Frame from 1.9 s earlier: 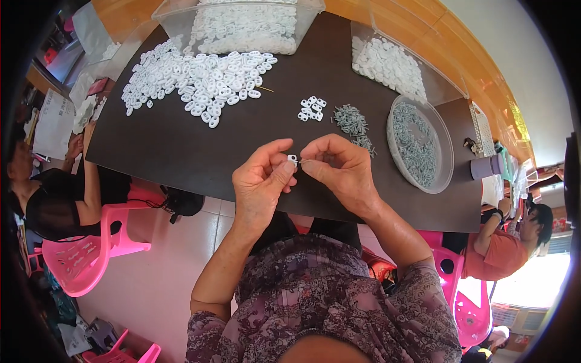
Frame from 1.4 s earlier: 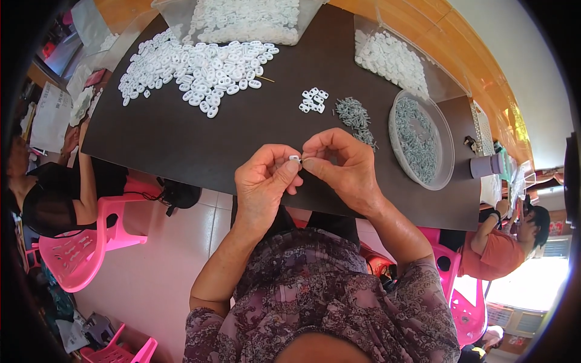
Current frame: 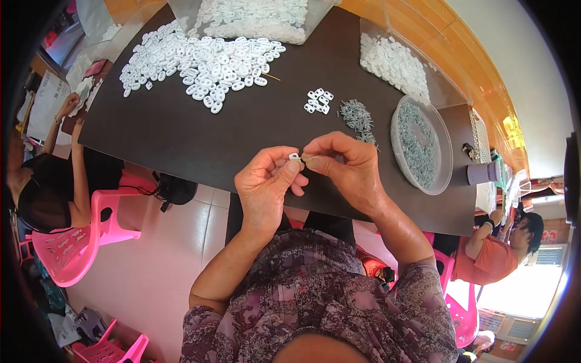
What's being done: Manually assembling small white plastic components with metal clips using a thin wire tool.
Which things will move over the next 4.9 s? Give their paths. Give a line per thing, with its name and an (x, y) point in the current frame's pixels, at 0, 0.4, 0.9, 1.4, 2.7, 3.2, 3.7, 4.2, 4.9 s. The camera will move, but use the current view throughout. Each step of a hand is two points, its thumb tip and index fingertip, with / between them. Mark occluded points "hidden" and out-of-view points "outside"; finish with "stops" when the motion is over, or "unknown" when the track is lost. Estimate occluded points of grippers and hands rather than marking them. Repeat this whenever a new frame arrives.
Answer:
small white plastic insert: (294, 158) (291, 159) (271, 150) (268, 152) (292, 163) (291, 163) (293, 162) (296, 164) (298, 166)
small metal spring: (301, 159) (292, 154) (280, 149) (276, 150) (299, 159) (296, 158) (298, 158) hidden hidden
white oval two-hole shell: (261, 82) (261, 82) (261, 80) (271, 109) (306, 149) (302, 152) (302, 153) (303, 156) (300, 158)
left hand: (297, 160)/(297, 152) (294, 161)/(295, 153) (273, 154)/(271, 141) (270, 156)/(267, 138) (295, 166)/(295, 152) (295, 165)/(294, 151) (297, 166)/(291, 146) (300, 167)/(295, 146) (293, 162)/(294, 144)
right hand: (311, 161)/(311, 152) (303, 158)/(306, 157) (272, 81)/(272, 75) (279, 110)/(280, 105) (313, 147)/(307, 139) (308, 150)/(303, 142) (310, 153)/(304, 144) (314, 156)/(307, 147) (308, 172)/(304, 151)

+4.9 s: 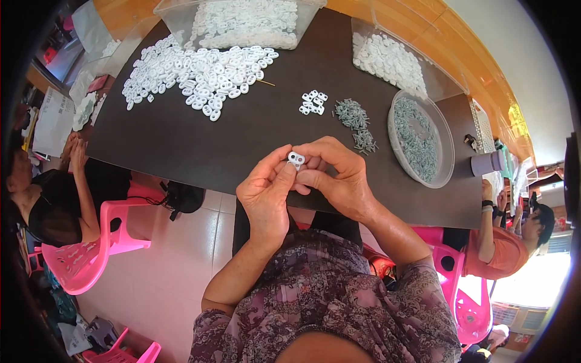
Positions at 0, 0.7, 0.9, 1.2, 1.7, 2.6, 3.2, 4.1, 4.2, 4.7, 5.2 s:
small white plastic insert: (295, 166) (300, 168) (303, 170) (303, 173) (300, 176) (300, 177) (298, 177) (297, 177) (297, 177) (295, 180) (292, 181)
white oval two-hole shell: (296, 158) (301, 161) (302, 163) (301, 165) (298, 168) (299, 170) (298, 170) (297, 170) (297, 170) (295, 173) (293, 174)
left hand: (289, 163)/(290, 145) (295, 169)/(293, 149) (297, 171)/(297, 153) (297, 171)/(297, 153) (296, 173)/(295, 153) (292, 175)/(292, 158) (289, 175)/(293, 160) (290, 177)/(291, 157) (290, 177)/(291, 157) (287, 180)/(288, 162) (282, 179)/(285, 162)
right hand: (305, 172)/(300, 151) (306, 173)/(301, 152) (307, 175)/(305, 151) (305, 179)/(304, 158) (302, 185)/(300, 162) (303, 183)/(304, 161) (302, 184)/(303, 161) (299, 183)/(301, 161) (299, 183)/(301, 160) (295, 182)/(301, 161) (291, 185)/(300, 162)

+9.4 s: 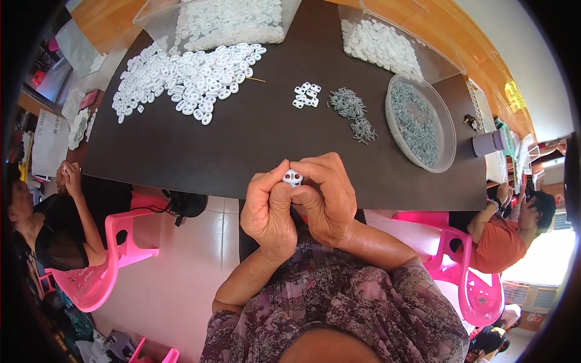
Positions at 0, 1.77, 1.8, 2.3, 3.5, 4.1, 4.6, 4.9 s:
left hand: (284, 186)/(285, 167) (281, 189)/(284, 171) (282, 191)/(285, 173) (279, 196)/(282, 177) (225, 154)/(218, 139) (218, 116)/(212, 94) (246, 126)/(248, 108) (275, 141)/(274, 128)
right hand: (291, 187)/(298, 164) (287, 185)/(297, 167) (287, 186)/(297, 168) (282, 192)/(293, 174) (396, 54)/(398, 44) (403, 33)/(403, 28) (334, 104)/(328, 97) (320, 104)/(319, 99)

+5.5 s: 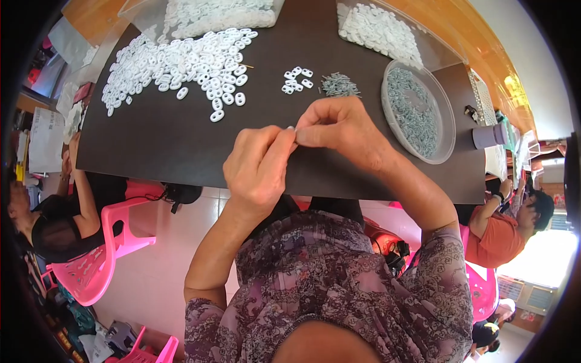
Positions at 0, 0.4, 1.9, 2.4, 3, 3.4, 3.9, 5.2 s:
small white plastic insert: (291, 130) (292, 151) (269, 141) (272, 143) (278, 152) (279, 155) (269, 149) (263, 145)
small metal spring: hidden hidden (313, 112) (312, 122) (287, 150) (286, 154) (276, 146) hidden
left hand: (286, 141)/(291, 129) (291, 154)/(287, 146) (273, 143)/(273, 136) (273, 144)/(275, 136) (279, 152)/(282, 145) (280, 155)/(280, 150) (268, 150)/(272, 144) (264, 146)/(269, 141)
right hand: (302, 133)/(304, 132) (320, 133)/(318, 129) (323, 105)/(322, 103) (319, 122)/(319, 121) (296, 148)/(296, 138) (291, 154)/(291, 144) (281, 148)/(280, 137) (276, 142)/(276, 138)

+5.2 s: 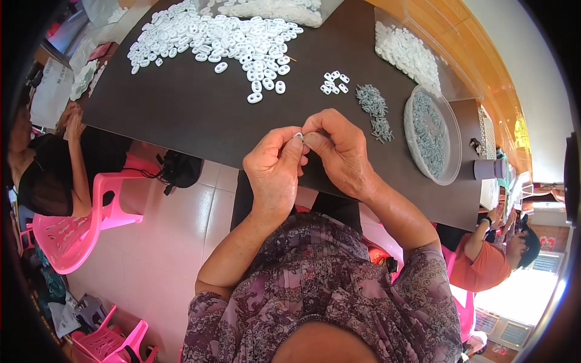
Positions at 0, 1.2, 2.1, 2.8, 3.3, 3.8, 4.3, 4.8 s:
small white plastic insert: (299, 136) (277, 130) (315, 139) (323, 143) (320, 142) (321, 143) stops
small metal spring: hidden (286, 125) (324, 136) (330, 138) (326, 139) hidden hidden hidden
white oval two-hole shell: (281, 87) (301, 112) (338, 129) (336, 132) (332, 133) stops
left hand: (300, 137)/(305, 133) (276, 130)/(280, 121) (314, 141)/(316, 129) (324, 145)/(326, 134) (322, 145)/(323, 133) (323, 147)/(320, 123) (323, 142)/(321, 120) (313, 137)/(317, 120)
right hand: (310, 136)/(311, 132) (307, 110)/(301, 102) (343, 128)/(333, 119) (343, 132)/(337, 125) (339, 134)/(334, 125) (339, 138)/(336, 130) (335, 146)/(332, 130) (330, 150)/(332, 127)

